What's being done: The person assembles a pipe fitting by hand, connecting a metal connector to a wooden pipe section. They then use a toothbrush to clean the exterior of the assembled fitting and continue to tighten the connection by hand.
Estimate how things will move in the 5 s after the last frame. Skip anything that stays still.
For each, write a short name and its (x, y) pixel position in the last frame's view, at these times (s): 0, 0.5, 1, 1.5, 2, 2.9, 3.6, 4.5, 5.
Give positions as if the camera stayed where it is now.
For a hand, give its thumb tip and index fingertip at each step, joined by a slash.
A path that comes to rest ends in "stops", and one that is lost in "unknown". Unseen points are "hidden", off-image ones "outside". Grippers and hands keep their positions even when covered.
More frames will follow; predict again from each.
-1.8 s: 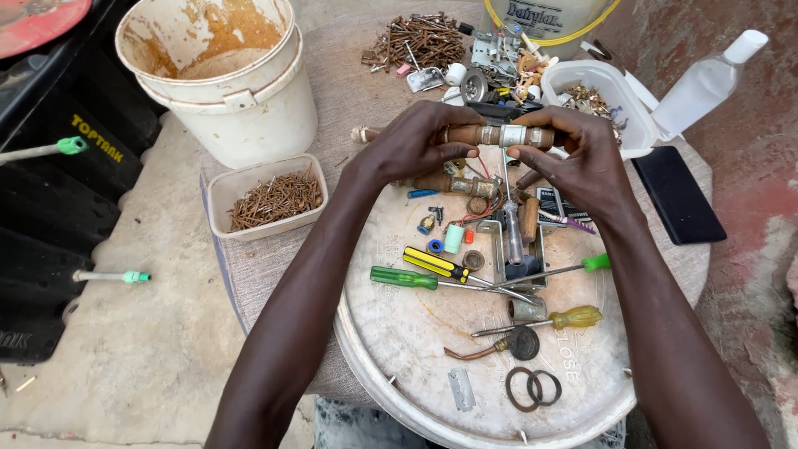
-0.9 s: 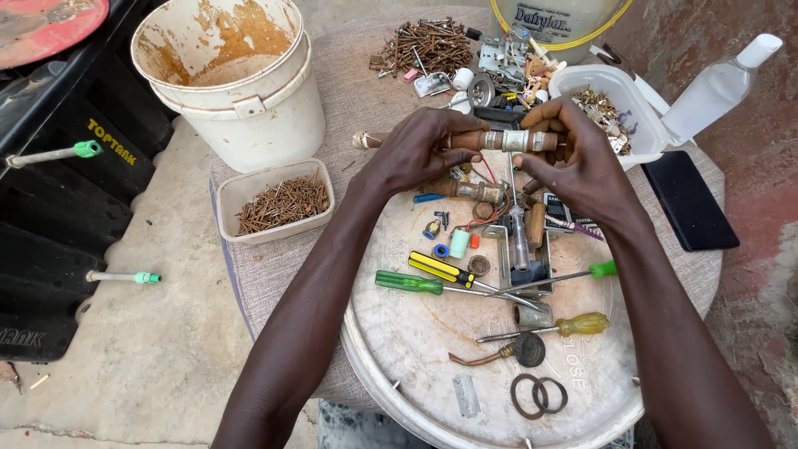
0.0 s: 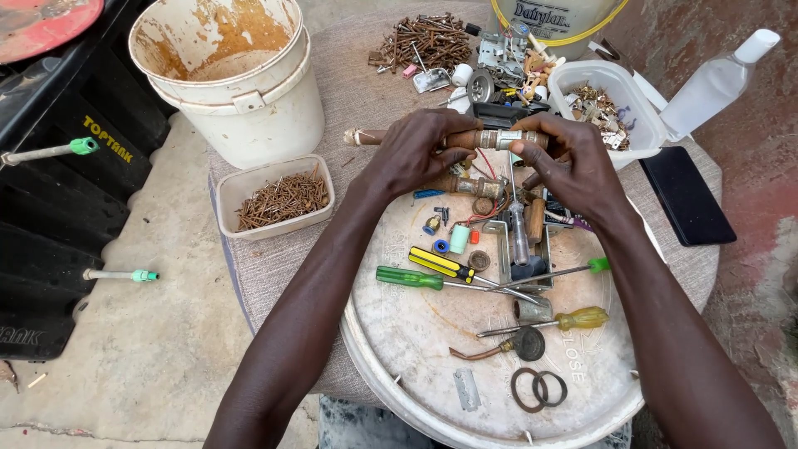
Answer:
long brown pipe with silver coupling: (459, 138) (452, 135) (449, 136) (445, 134) (446, 135) (455, 137) (464, 138) (604, 88) (601, 113)
left hand: (470, 153)/(480, 126) (458, 148)/(474, 125) (458, 148)/(470, 122) (451, 147)/(463, 122) (455, 148)/(467, 121) (461, 149)/(477, 132) (480, 146)/(477, 132) (519, 163)/(539, 100) (477, 195)/(500, 195)
right hand: (514, 147)/(508, 129) (504, 150)/(507, 120) (506, 146)/(501, 131) (509, 153)/(509, 121) (508, 150)/(505, 124) (495, 160)/(492, 128) (502, 141)/(525, 170) (650, 74)/(650, 43) (687, 69)/(657, 62)

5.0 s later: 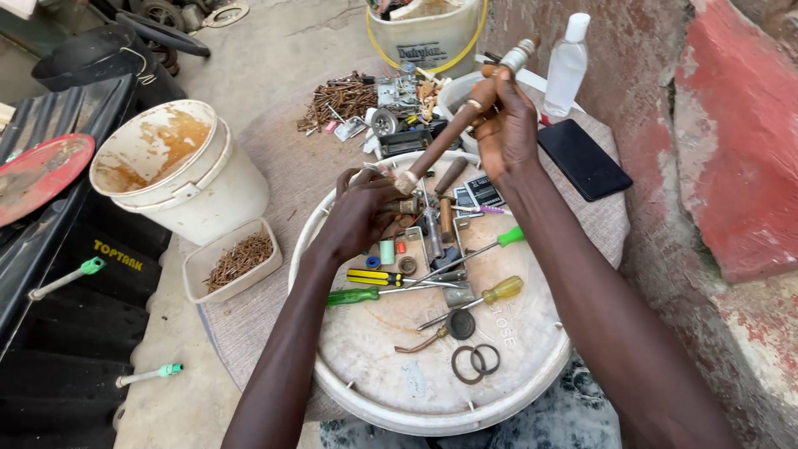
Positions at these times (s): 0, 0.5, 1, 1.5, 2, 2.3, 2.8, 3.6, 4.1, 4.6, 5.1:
long brown pipe with silver coupling: (461, 121) (486, 129) (440, 147) (449, 142) (408, 134) (390, 183) (375, 187) (345, 167) (360, 178) (342, 170) (339, 170)
branched metal pipe fitting: (391, 206) (330, 161) (414, 133) (403, 143) (354, 119) (324, 135) (333, 133) (310, 137) (322, 133) (321, 135) (313, 133)
short brass threaded connector: (410, 206) (301, 125) (411, 132) (420, 112) (378, 126) (350, 151) (358, 157) (334, 149) (342, 153) (343, 150) (337, 150)
left hand: (387, 214)/(404, 209) (293, 149)/(301, 116) (401, 148)/(391, 91) (369, 153)/(410, 193) (337, 113)/(350, 105) (303, 127)/(309, 132) (300, 121)/(307, 126) (269, 129)/(291, 128) (286, 132)/(305, 138) (281, 137)/(303, 135) (272, 136)/(293, 131)
right hand: (503, 71)/(487, 71) (500, 74)/(473, 75) (393, 147)/(397, 126) (406, 129)/(413, 112) (369, 143)/(363, 103) (393, 199)/(389, 178) (372, 198)/(380, 199) (366, 179)/(349, 175) (378, 195)/(375, 189) (360, 182)/(345, 177) (358, 183)/(341, 173)

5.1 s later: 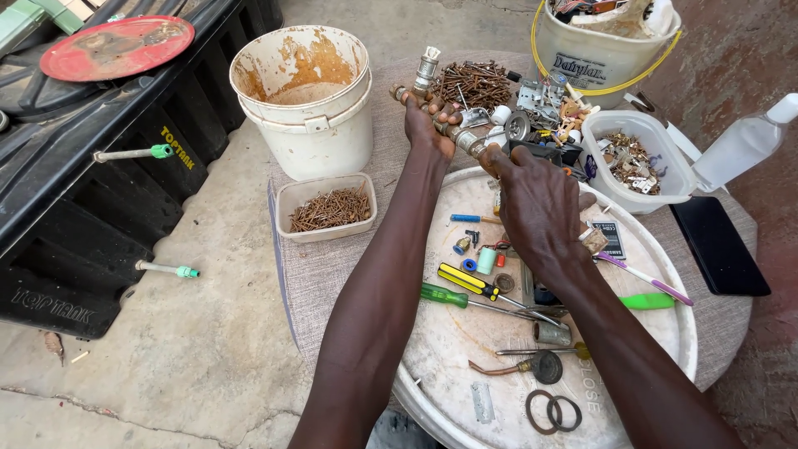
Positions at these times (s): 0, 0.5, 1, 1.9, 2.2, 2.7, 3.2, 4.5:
long brown pipe with silver coupling: (489, 158) (499, 166) (507, 172) (511, 175) (505, 169) (515, 176) (518, 179) (528, 160)
left hand: (403, 94)/(428, 97) (403, 92)/(427, 96) (405, 91)/(424, 97) (401, 88)/(421, 90) (399, 89)/(420, 97) (396, 92)/(423, 103) (405, 90)/(424, 93) (396, 96)/(430, 113)
right hand: (504, 179)/(489, 162) (509, 177)/(515, 184) (506, 184)/(526, 189) (507, 188)/(529, 184) (502, 161)/(537, 204) (495, 186)/(519, 168) (516, 192)/(532, 173) (541, 186)/(544, 172)

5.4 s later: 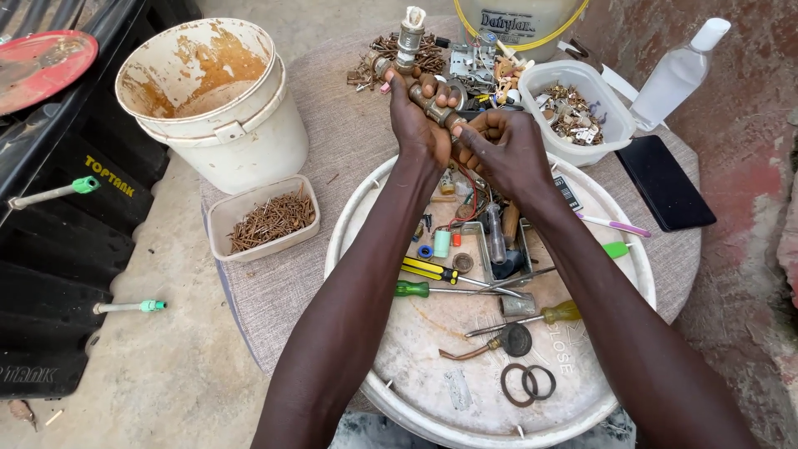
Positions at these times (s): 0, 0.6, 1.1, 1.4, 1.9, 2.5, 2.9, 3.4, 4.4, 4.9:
short brass threaded connector: (455, 122) (469, 125) (465, 125) (465, 127) (460, 124) (451, 130) (458, 126) (478, 111) (466, 121) (458, 124)
left hand: (388, 70)/(416, 70) (390, 74)/(429, 95) (388, 75)/(428, 96) (391, 72)/(425, 91) (394, 73)/(421, 84) (381, 78)/(421, 94) (384, 82)/(418, 91) (388, 82)/(424, 89) (385, 77)/(426, 92) (385, 79)/(423, 96)
right hand: (452, 131)/(459, 141) (463, 140)/(478, 131) (460, 138)/(475, 131) (459, 138)/(473, 137) (466, 117)/(483, 154) (453, 142)/(461, 125) (458, 138)/(466, 132) (483, 123)/(491, 111) (464, 132)/(472, 124) (457, 129)/(475, 134)

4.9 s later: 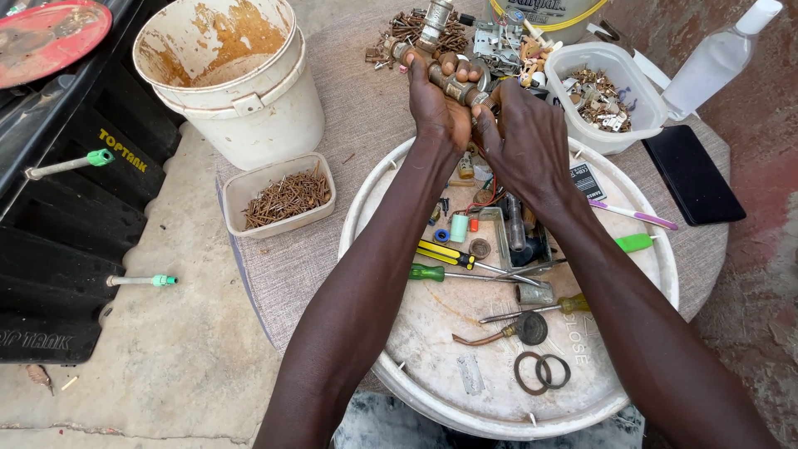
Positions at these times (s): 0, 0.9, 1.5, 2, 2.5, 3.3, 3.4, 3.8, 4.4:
left hand: (407, 54)/(447, 72) (405, 52)/(440, 63) (410, 48)/(450, 72) (413, 48)/(453, 73) (415, 48)/(458, 71) (413, 48)/(457, 68) (415, 45)/(455, 54) (414, 45)/(457, 65) (418, 45)/(451, 54)
right hand: (483, 107)/(501, 113) (475, 107)/(488, 126) (468, 116)/(495, 111) (494, 87)/(486, 141) (509, 77)/(487, 150) (497, 81)/(489, 137) (490, 89)/(488, 131) (505, 80)/(477, 142) (488, 92)/(479, 135)

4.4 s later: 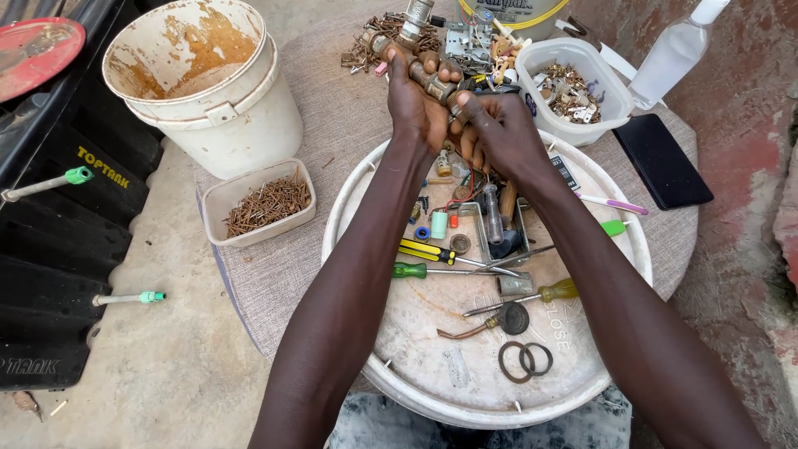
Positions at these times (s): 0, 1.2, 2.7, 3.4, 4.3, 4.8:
branched metal pipe fitting: (411, 64) (387, 70) (387, 73) (395, 68) (390, 68) (388, 70)
short brass threaded connector: (458, 101) (435, 195) stops
purple and white toothbrush: (603, 201) (567, 190) (478, 130) (474, 134) (465, 125) (462, 131)
left hand: (389, 50)/(422, 57) (362, 52)/(388, 81) (371, 60)/(392, 61) (375, 56)/(402, 68) (368, 47)/(394, 67) (361, 47)/(392, 61)
right hand: (457, 92)/(452, 135) (579, 193)/(574, 195) (495, 139)/(488, 161) (488, 141)/(471, 161) (487, 140)/(485, 147) (480, 135)/(473, 166)

